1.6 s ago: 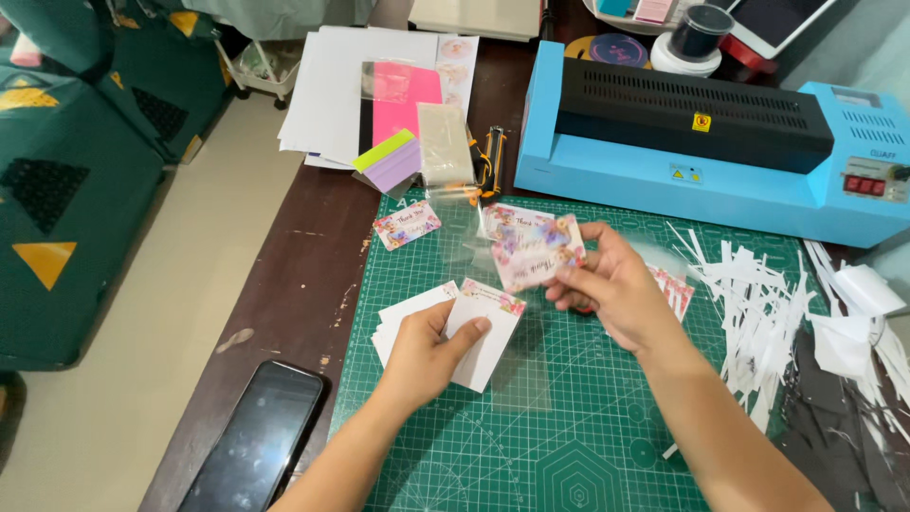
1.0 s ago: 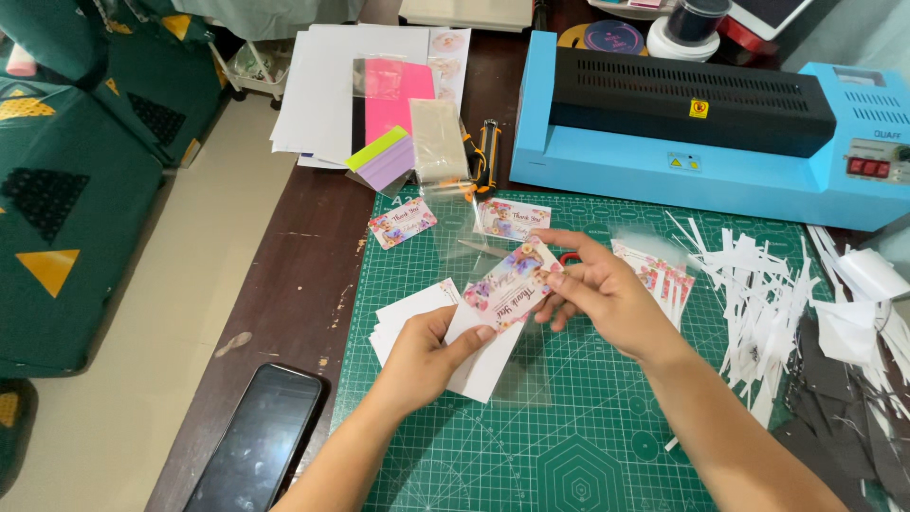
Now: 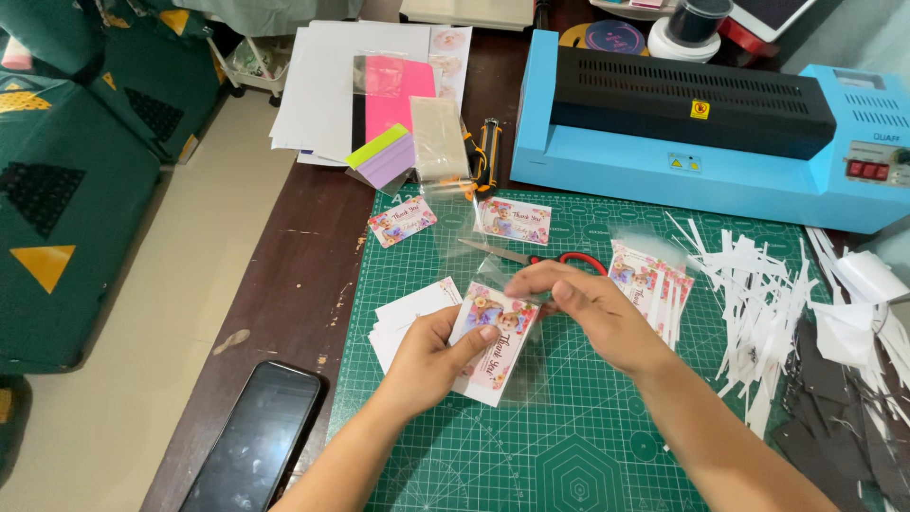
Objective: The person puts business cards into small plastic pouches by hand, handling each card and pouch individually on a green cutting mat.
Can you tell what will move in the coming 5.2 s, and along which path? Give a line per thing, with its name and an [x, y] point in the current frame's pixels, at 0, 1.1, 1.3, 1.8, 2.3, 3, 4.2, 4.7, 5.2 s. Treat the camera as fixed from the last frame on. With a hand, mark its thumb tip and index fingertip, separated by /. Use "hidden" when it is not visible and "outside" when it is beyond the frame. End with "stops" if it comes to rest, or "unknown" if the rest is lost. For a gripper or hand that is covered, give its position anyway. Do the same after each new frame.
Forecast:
floral thank-you card: [493, 336] [484, 332] [486, 330] [483, 332] [485, 335] [485, 351] [622, 314] stops
clear pouch with white card inside: [492, 338] [481, 336] [484, 335] [480, 336] [482, 339] [482, 354] [623, 317] stops
clear plastic pouch: [525, 364] [525, 364] [525, 364] [525, 364] [525, 364] [525, 364] [525, 364] [475, 327] [373, 228]
left hand: [505, 328]/[501, 338] [490, 329]/[478, 349] [491, 330]/[479, 350] [492, 330]/[480, 350] [495, 338]/[482, 352] [495, 342]/[490, 356] [431, 339]/[407, 298] [494, 348]/[486, 334] [359, 250]/[376, 256]
right hand: [555, 280]/[510, 292] [534, 324]/[527, 310] [539, 316]/[530, 309] [531, 332]/[524, 308] [521, 333]/[513, 314] [522, 339]/[509, 325] [508, 355]/[507, 294] [493, 326]/[503, 322] [440, 339]/[441, 285]

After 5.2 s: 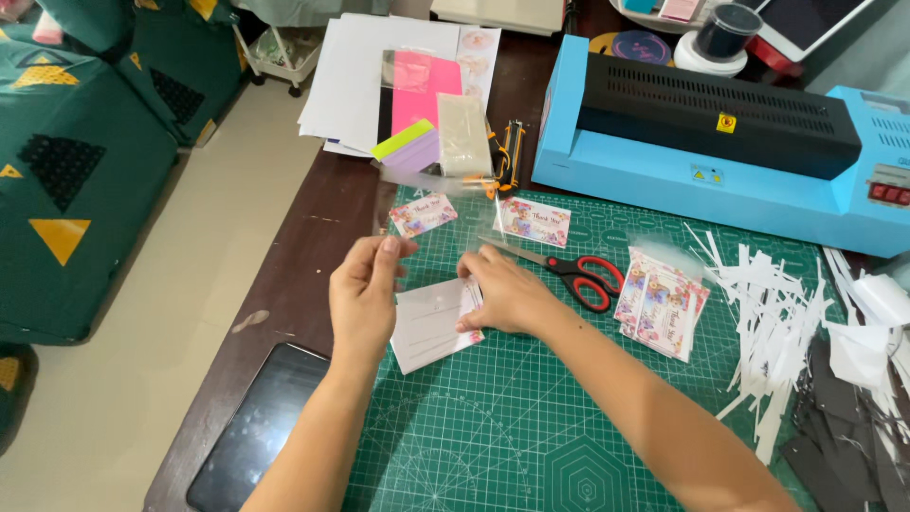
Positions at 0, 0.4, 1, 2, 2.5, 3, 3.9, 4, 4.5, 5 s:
clear plastic pouch: [415, 216] [360, 213] [379, 225] [504, 279] [516, 338] [518, 346] [522, 358] [523, 363] [530, 376] [524, 364]
white card with floral edge: [431, 316] [431, 316] [418, 321] [623, 203] [611, 277] [621, 295] [632, 301] [638, 309] [626, 330] [602, 312]
left hand: [390, 239]/[406, 246] [377, 235]/[394, 241] [389, 239]/[393, 236] [494, 300]/[495, 310] [511, 322]/[509, 335] [513, 330]/[513, 340] [512, 334]/[510, 347] [515, 342]/[514, 357] [524, 359]/[526, 364] [524, 338]/[522, 333]
right hand: [458, 333]/[461, 281] [423, 254]/[414, 231] [460, 331]/[449, 280] [646, 223]/[650, 203] [628, 246]/[629, 257] [625, 259]/[629, 272] [636, 277]/[636, 289] [635, 287]/[636, 298] [620, 306]/[618, 320] [585, 275]/[563, 266]

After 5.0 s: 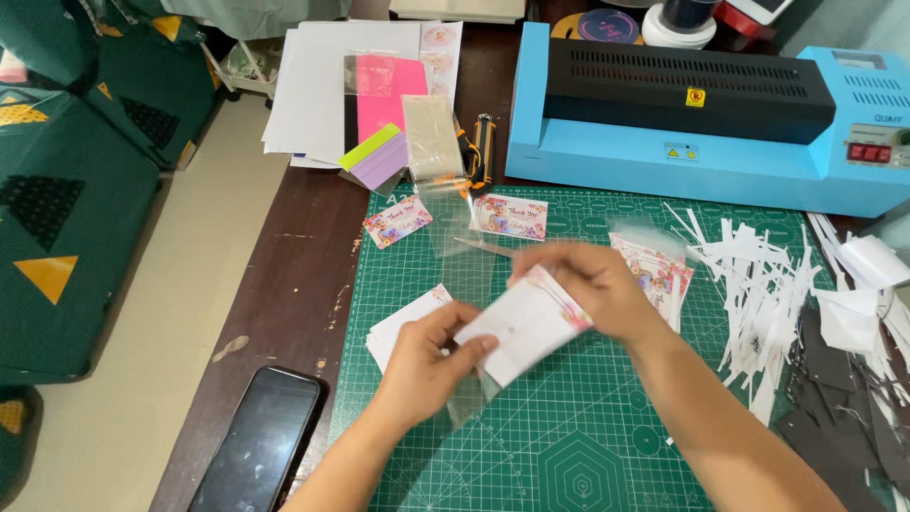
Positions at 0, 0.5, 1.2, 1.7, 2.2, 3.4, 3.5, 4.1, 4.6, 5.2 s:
clear plastic pouch: [476, 375] [464, 322] [484, 336] [487, 346] [473, 324] [452, 298] [386, 265] [332, 247] [436, 285] [468, 306]
white card with floral edge: [522, 326] [456, 271] [486, 299] [482, 327] [474, 316] [454, 310] [388, 279] [337, 258] [437, 299] [465, 315]
floral thank-you card: [397, 220] [397, 220] [397, 220] [397, 220] [397, 220] [397, 220] [397, 220] [422, 258] [504, 238] [519, 239]
left hand: [494, 341]/[492, 335] [459, 310]/[425, 309] [480, 323]/[482, 320] [486, 335]/[475, 288] [477, 328]/[469, 329] [449, 309]/[445, 308] [386, 280]/[379, 283] [335, 257]/[335, 269] [439, 295]/[437, 292] [460, 318]/[445, 333]
right hand: [548, 271]/[524, 265] [497, 297]/[497, 292] [508, 293]/[512, 248] [497, 303]/[492, 267] [503, 301]/[499, 258] [514, 226]/[483, 248] [460, 203]/[435, 179] [356, 208]/[358, 197] [515, 249]/[507, 226] [524, 238]/[529, 227]

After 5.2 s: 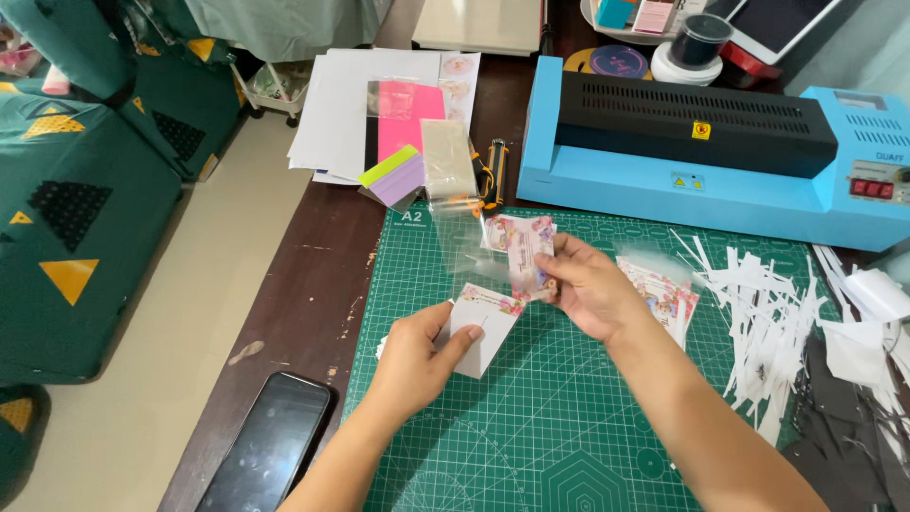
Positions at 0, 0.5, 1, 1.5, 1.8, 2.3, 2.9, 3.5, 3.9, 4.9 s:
floral thank-you card: [530, 260] [522, 274] [545, 285] [599, 262] [556, 252] [540, 248] [530, 260] [497, 307] [486, 317] [481, 327]
left hand: [473, 332]/[457, 346] [480, 338]/[466, 351] [476, 339]/[467, 348] [477, 338]/[470, 345] [475, 336]/[468, 345] [480, 329]/[474, 343] [478, 330]/[470, 343] [484, 327]/[480, 341] stops
right hand: [536, 259]/[542, 248] [538, 262]/[559, 236] [563, 275]/[554, 261] [597, 229]/[598, 216] [593, 239]/[591, 210] [580, 237]/[580, 212] [569, 250]/[568, 227] [542, 266]/[525, 267] [523, 287]/[521, 278] [517, 295]/[511, 295]

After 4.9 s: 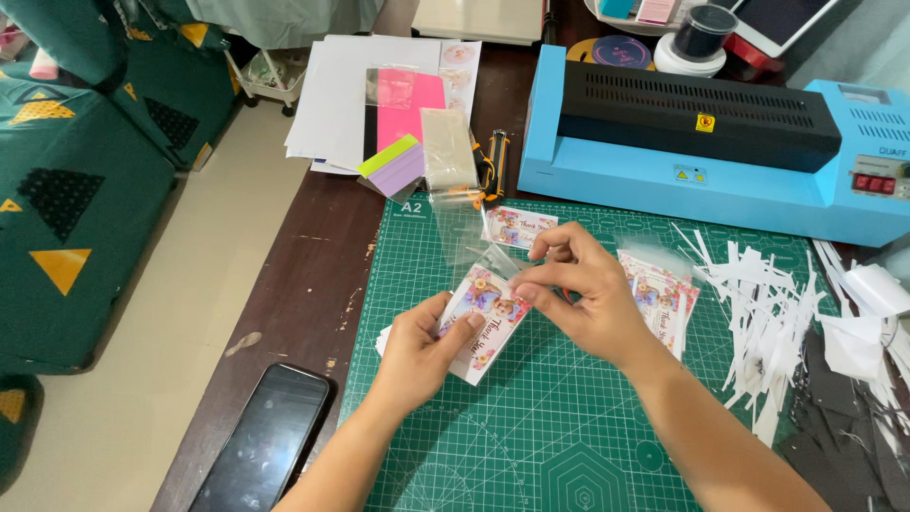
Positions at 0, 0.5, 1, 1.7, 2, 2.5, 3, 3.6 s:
clear plastic pouch: [482, 320] [482, 325] [496, 323] [622, 326] stops
floral thank-you card: [483, 319] [482, 322] [497, 320] [624, 324] stops
pack of clear plastic pouches: [449, 151] [449, 151] [449, 151] [449, 151] [449, 151] [452, 219] [442, 221] [460, 124]
clear plastic pouch: hidden hidden hidden hidden hidden hidden [443, 282] [424, 276]
left hand: [485, 320]/[483, 334] [488, 321]/[484, 335] [489, 327]/[486, 328] [452, 347]/[436, 309] [446, 358]/[429, 313] [432, 305]/[403, 232] [423, 282]/[429, 270] [419, 287]/[427, 280]
right hand: [519, 287]/[512, 286] [507, 316]/[502, 298] [523, 314]/[514, 301] [575, 252]/[573, 227] [448, 223]/[482, 204] [462, 248]/[465, 252] [469, 222]/[479, 202] [464, 136]/[460, 121]

